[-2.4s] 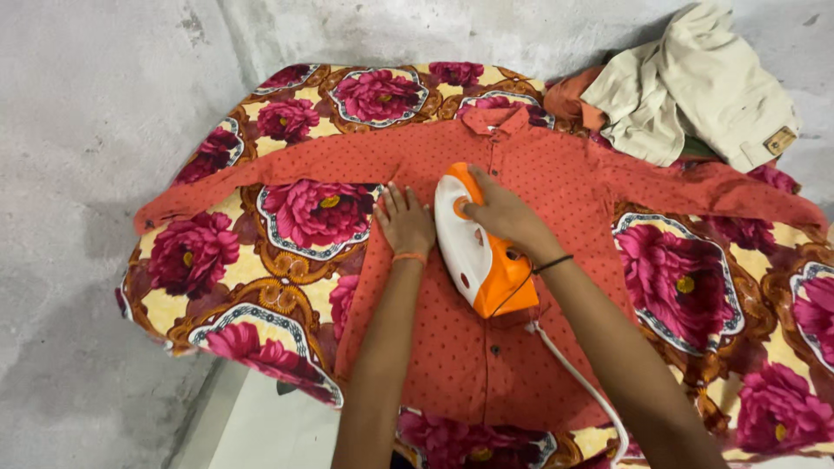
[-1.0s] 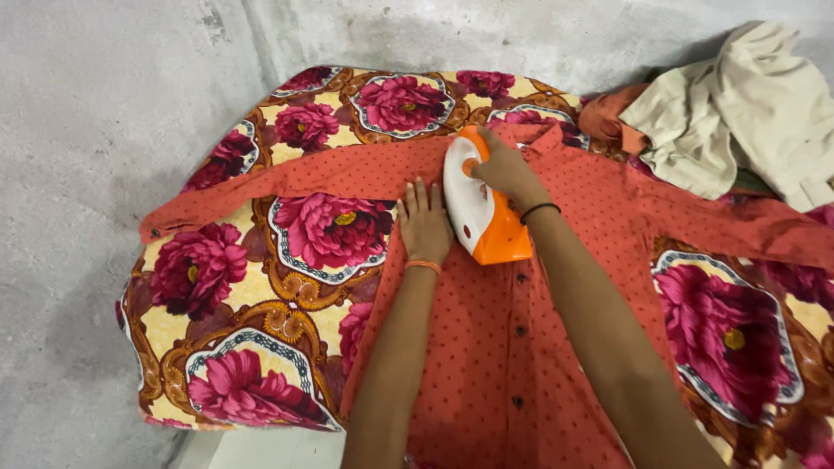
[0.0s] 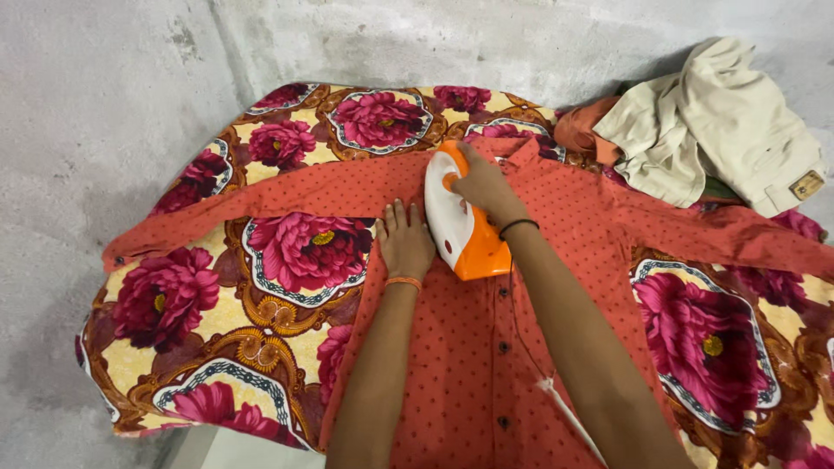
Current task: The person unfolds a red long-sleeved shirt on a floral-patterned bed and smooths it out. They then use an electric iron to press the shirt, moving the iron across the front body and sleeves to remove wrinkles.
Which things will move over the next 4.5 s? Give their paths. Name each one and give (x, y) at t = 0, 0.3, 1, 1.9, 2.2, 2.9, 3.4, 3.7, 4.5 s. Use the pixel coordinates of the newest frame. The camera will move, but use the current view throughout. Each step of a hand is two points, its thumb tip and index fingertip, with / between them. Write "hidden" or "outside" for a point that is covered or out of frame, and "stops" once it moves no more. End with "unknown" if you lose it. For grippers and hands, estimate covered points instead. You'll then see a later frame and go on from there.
orange and white electric iron: (463, 214) (457, 199) (461, 221) (463, 204) (508, 241) (558, 236) (549, 222) (579, 264) (558, 229)
left hand: (424, 227)/(410, 204) (425, 227)/(410, 204) (423, 226)/(410, 203) (426, 223)/(411, 201) (426, 223)/(411, 202) (499, 253)/(488, 224) (494, 254)/(485, 225) (500, 254)/(489, 227) (506, 233)/(494, 204)
right hand: (453, 185)/(464, 143) (445, 169)/(456, 130) (451, 192)/(462, 150) (449, 174)/(459, 134) (487, 209)/(479, 169) (553, 212)/(562, 164) (543, 198)/(556, 152) (571, 240)/(579, 186) (552, 204)/(560, 159)

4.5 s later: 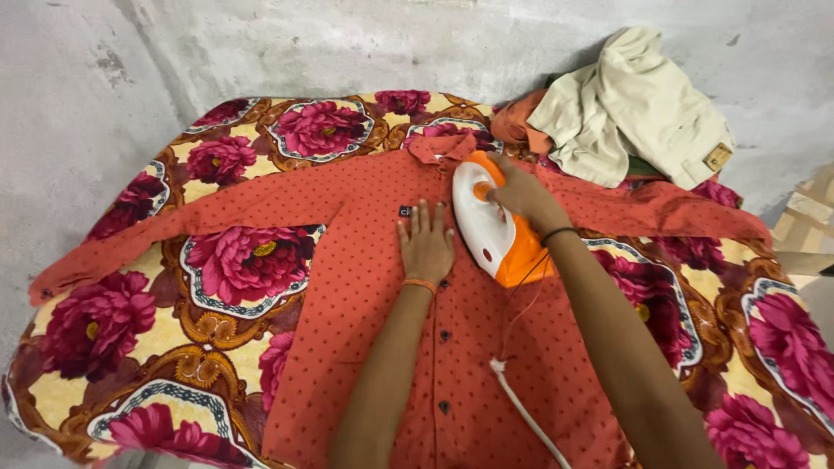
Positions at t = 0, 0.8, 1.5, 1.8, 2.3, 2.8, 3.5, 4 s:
orange and white electric iron: (498, 220) (507, 279) (488, 217) (483, 211) (501, 257) (493, 229) (492, 221) (511, 245)
right hand: (489, 197)/(492, 153) (501, 252)/(508, 201) (480, 184)/(496, 150) (479, 177)/(495, 145) (493, 226)/(504, 187) (478, 197)/(491, 157) (484, 192)/(496, 154) (499, 217)/(509, 175)

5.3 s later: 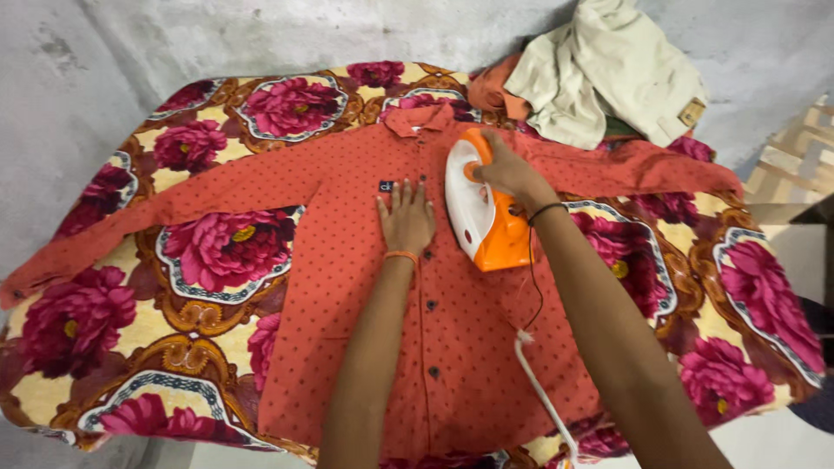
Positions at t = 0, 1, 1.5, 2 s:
orange and white electric iron: (487, 202) (478, 184) (498, 219) (487, 199)
right hand: (472, 174)/(483, 131) (467, 163)/(462, 117) (487, 201)/(479, 150) (473, 172)/(478, 127)

